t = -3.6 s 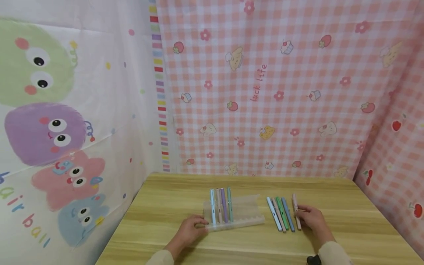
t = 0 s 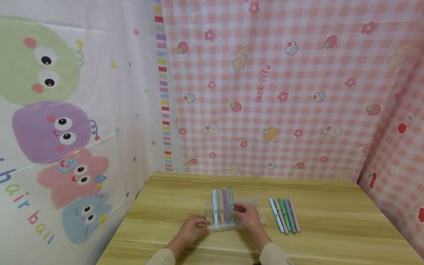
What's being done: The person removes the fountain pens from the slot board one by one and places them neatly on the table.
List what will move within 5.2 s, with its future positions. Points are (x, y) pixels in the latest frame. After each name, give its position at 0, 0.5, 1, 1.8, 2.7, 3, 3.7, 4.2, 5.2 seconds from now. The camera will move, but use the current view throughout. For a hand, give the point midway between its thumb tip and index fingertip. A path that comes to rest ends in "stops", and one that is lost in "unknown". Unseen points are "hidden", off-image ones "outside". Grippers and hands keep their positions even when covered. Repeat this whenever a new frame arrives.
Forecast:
teal fountain pen: (233, 205) (234, 200) (245, 188) (289, 192) (303, 209) (302, 212) (300, 215) stops
right hand: (231, 206) (232, 200) (243, 187) (285, 189) (300, 205) (297, 208) (296, 210) (297, 202) (244, 202)

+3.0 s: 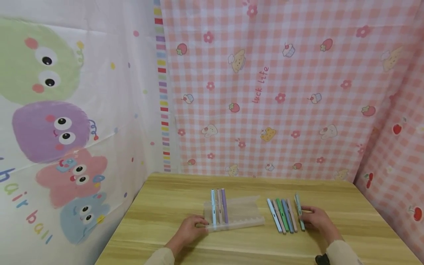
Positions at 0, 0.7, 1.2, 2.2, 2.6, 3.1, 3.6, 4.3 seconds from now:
purple fountain pen: (225, 205) (225, 205) (225, 205) (225, 205) (225, 205) (225, 206) (225, 203) (243, 187)
right hand: (295, 209) (294, 210) (294, 202) (243, 202) (228, 204) (224, 206) (225, 202) (241, 185)

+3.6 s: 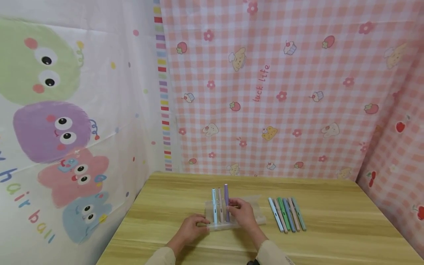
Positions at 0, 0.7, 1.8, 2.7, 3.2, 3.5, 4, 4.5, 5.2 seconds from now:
purple fountain pen: (227, 202) (244, 187) (300, 192) (306, 211) (304, 214) stops
right hand: (226, 201) (242, 184) (295, 189) (302, 206) (300, 208) (300, 209) (302, 205) (291, 197) (253, 197)

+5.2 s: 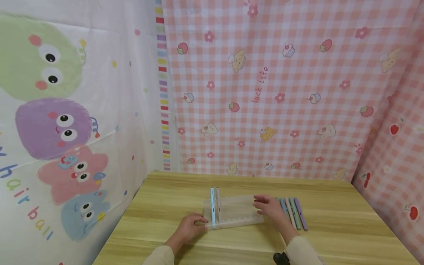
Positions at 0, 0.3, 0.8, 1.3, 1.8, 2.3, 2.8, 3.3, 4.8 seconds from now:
pale pink fountain pen: (219, 205) (219, 205) (219, 205) (219, 205) (219, 205) (224, 196) (247, 185) (273, 182) (308, 211)
right hand: (251, 196) (238, 200) (225, 202) (218, 204) (218, 205) (222, 194) (243, 182) (269, 180) (303, 206)

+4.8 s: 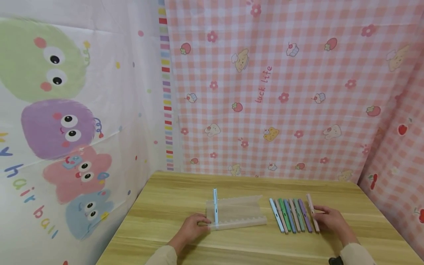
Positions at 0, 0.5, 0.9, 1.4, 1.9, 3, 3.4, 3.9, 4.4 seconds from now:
light blue fountain pen: (216, 206) (216, 206) (216, 206) (216, 206) (216, 206) (216, 206) (216, 206) (216, 206) (221, 198)
right hand: (307, 208) (307, 210) (307, 209) (302, 201) (273, 196) (219, 204) (215, 205) (214, 206) (219, 196)

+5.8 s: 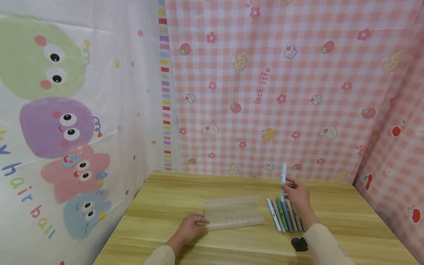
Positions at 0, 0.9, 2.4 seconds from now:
light blue fountain pen: (283, 183) (315, 197) (316, 216)
right hand: (279, 179) (309, 193) (310, 210)

